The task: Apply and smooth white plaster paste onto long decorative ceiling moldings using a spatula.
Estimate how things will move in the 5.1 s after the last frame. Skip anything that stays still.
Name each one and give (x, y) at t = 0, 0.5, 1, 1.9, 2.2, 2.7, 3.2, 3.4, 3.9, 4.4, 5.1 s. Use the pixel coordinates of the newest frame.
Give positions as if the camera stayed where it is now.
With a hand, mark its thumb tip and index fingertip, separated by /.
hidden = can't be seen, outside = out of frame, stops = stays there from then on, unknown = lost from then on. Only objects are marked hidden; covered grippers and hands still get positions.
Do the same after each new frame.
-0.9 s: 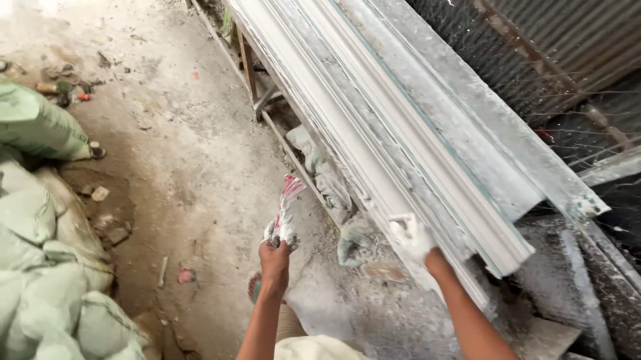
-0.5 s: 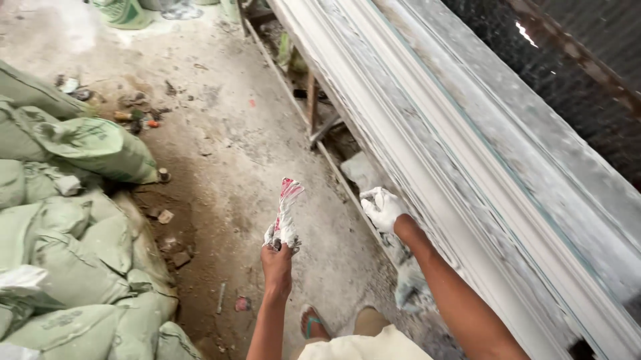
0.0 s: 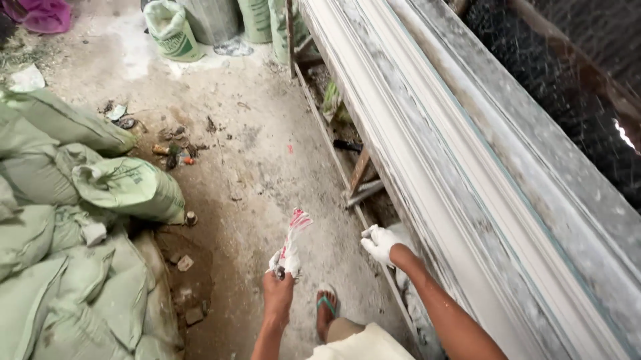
plaster-covered scraper with red markings: (291, 245) (285, 145) (282, 54) outside outside outside hidden hidden hidden hidden hidden
left hand: (288, 266)/(289, 262) (283, 159)/(282, 152) (274, 67)/(276, 65) outside outside outside outside outside outside outside outside
right hand: (359, 239)/(362, 233) (335, 129)/(336, 131) (327, 57)/(328, 61) outside outside outside outside outside outside stops

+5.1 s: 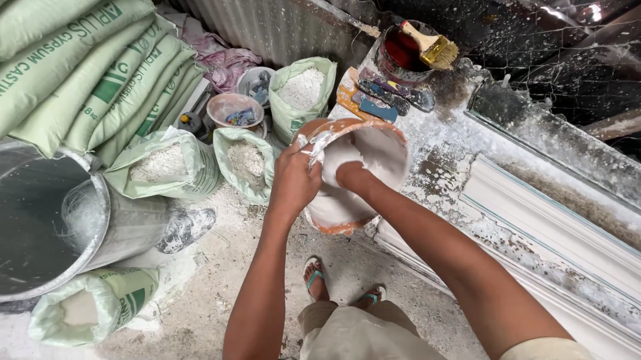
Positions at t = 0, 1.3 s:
orange plaster bucket: (351, 173) (378, 156)
left hand: (314, 163)/(314, 147) (401, 180)/(420, 161)
right hand: (326, 178)/(328, 163) (320, 137)/(314, 128)

